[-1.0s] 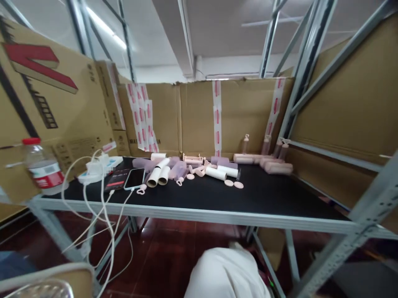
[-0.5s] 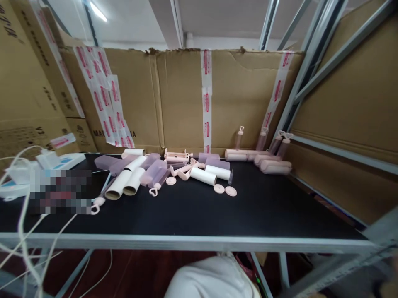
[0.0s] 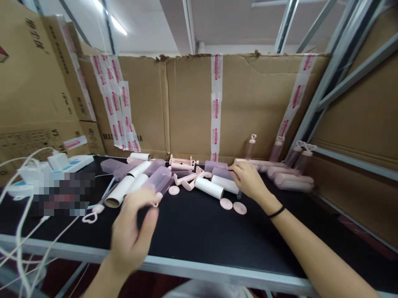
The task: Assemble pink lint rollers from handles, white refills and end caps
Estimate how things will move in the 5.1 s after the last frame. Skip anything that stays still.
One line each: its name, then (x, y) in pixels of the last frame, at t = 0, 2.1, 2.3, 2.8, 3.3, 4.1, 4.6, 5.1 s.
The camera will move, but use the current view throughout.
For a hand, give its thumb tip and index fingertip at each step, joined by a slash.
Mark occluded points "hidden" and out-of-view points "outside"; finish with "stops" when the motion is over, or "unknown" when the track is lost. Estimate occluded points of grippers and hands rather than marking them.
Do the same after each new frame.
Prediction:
pink lint roller frame with handle: (294, 178) (185, 155) (173, 155) (173, 150) (205, 162) (209, 159) (213, 159) (212, 159)
translucent purple roller cover: (294, 185) (259, 200) (260, 209) (191, 191) (175, 189) stops
white refill roll: hidden (176, 158) (165, 160) (164, 155) (195, 165) (213, 172) (223, 169) (223, 168)
left hand: (154, 211)/(158, 198) (188, 165)/(170, 155) (178, 160)/(161, 157) (177, 158)/(158, 153) (205, 178)/(192, 158) unknown
right hand: (233, 170)/(227, 169) (250, 186)/(254, 189) (262, 202)/(258, 197) (199, 191)/(204, 186) (218, 164)/(216, 170) (218, 168)/(211, 168) (217, 168)/(217, 163) (212, 168)/(220, 162)

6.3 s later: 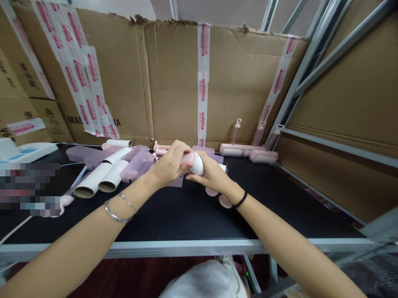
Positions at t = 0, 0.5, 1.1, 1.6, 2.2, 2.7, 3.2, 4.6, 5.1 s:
white refill roll: (197, 165) (197, 166) (199, 165) (202, 163) (221, 151) (240, 147) (209, 155) (203, 160) (207, 156)
round pink end cap: hidden hidden hidden hidden (209, 165) (231, 158) (195, 166) (190, 184) (190, 184)
round pink end cap: hidden hidden (198, 160) (202, 158) (234, 138) hidden hidden hidden hidden
left hand: (194, 165)/(192, 154) (195, 161)/(192, 158) (192, 168)/(192, 157) (186, 166)/(189, 156) (190, 163)/(189, 144) (189, 169)/(185, 142) (199, 174)/(198, 155) (191, 168)/(195, 149) (192, 169)/(195, 149)
right hand: (188, 177)/(188, 154) (188, 174)/(186, 152) (189, 174)/(191, 155) (193, 175)/(197, 154) (228, 139)/(232, 136) (246, 135)/(252, 136) (211, 146)/(222, 143) (204, 160)/(191, 154) (202, 162)/(188, 155)

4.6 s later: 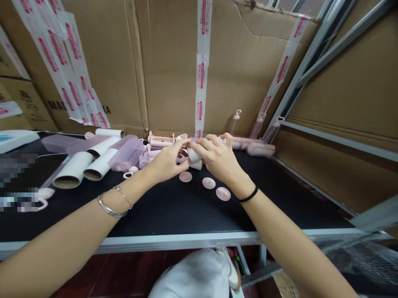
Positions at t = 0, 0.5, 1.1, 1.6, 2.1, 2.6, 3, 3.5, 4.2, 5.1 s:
pink lint roller frame with handle: (187, 151) (183, 144) (183, 145) (184, 144) (193, 159) (188, 155) (187, 155) (189, 155) (195, 159) (184, 141)
white refill roll: (200, 151) (205, 148) (205, 148) (205, 143) (190, 142) (164, 129) (167, 131) (170, 133) (186, 138) (195, 147)
small screwdriver: hidden hidden hidden hidden (223, 165) (213, 147) (194, 154) (194, 156) (182, 179) (211, 150)
round pink end cap: hidden hidden hidden hidden hidden (171, 146) hidden hidden (172, 179) (162, 203)
left hand: (187, 160)/(192, 140) (187, 161)/(191, 140) (187, 162)/(191, 142) (196, 163)/(193, 140) (193, 157)/(185, 140) (172, 131)/(176, 137) (182, 140)/(182, 139) (186, 151)/(182, 142) (194, 156)/(186, 143) (199, 162)/(191, 144)
right hand: (201, 152)/(188, 145) (199, 153)/(184, 146) (198, 153)/(188, 147) (198, 154)/(184, 147) (224, 158)/(227, 160) (212, 146)/(209, 143) (198, 155)/(199, 159) (199, 157)/(198, 160) (186, 179)/(188, 176) (199, 156)/(199, 139)

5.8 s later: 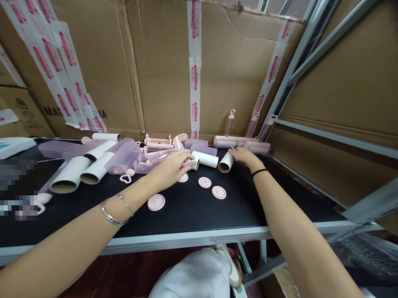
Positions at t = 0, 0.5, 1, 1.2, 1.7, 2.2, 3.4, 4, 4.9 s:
pink lint roller frame with handle: (185, 150) (192, 148) (210, 143) (217, 141) (220, 144) (221, 140) (170, 145) (201, 147) (176, 154)
white refill roll: (227, 161) (235, 161) stops
small screwdriver: (235, 150) (204, 145) (229, 130) (240, 123) (246, 126) (248, 127) (184, 154) (213, 136) (193, 157)
round pink end cap: (156, 202) (156, 202) (156, 202) (156, 202) (155, 196) (154, 191) hidden (140, 175) (140, 175)
round pink end cap: (219, 192) (219, 192) (219, 192) (219, 192) (219, 192) (199, 175) stops
left hand: (192, 165)/(193, 162) (190, 168)/(197, 165) (191, 172)/(203, 176) (207, 192)/(222, 182) (202, 187)/(214, 177) (192, 182)/(192, 192) (168, 142)/(168, 142) (190, 159)/(188, 139) (185, 156)/(182, 152)
right hand: (230, 150)/(233, 156) (196, 147)/(198, 152) unknown

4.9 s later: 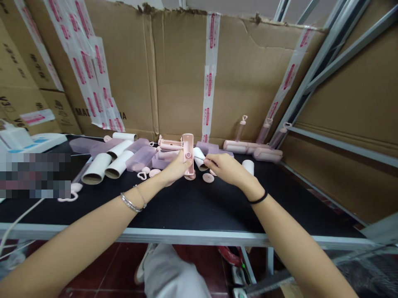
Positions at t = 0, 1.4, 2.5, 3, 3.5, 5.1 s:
pink lint roller frame with handle: (188, 156) (199, 161) (202, 162) (205, 157) (201, 160) (191, 171)
small screwdriver: (204, 160) (221, 173) (221, 171) (221, 166) (215, 168) (208, 178)
left hand: (196, 158)/(194, 154) (203, 162)/(201, 172) (207, 165)/(205, 169) (201, 164)/(207, 150) (201, 163)/(199, 155) (196, 181)/(193, 171)
right hand: (205, 161)/(207, 167) (223, 177)/(228, 180) (221, 173)/(227, 177) (222, 170)/(224, 173) (219, 174)/(218, 175) (214, 182)/(217, 187)

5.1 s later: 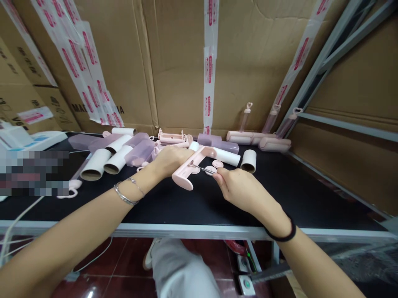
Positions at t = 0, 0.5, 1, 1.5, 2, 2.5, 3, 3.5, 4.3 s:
right hand: (217, 175)/(220, 180) (211, 176)/(212, 182) (216, 174)/(218, 181) (217, 174)/(220, 182) (220, 172)/(221, 177) (218, 174)/(221, 179) (216, 178)/(219, 184) (213, 175)/(214, 181) (215, 177)/(217, 182)

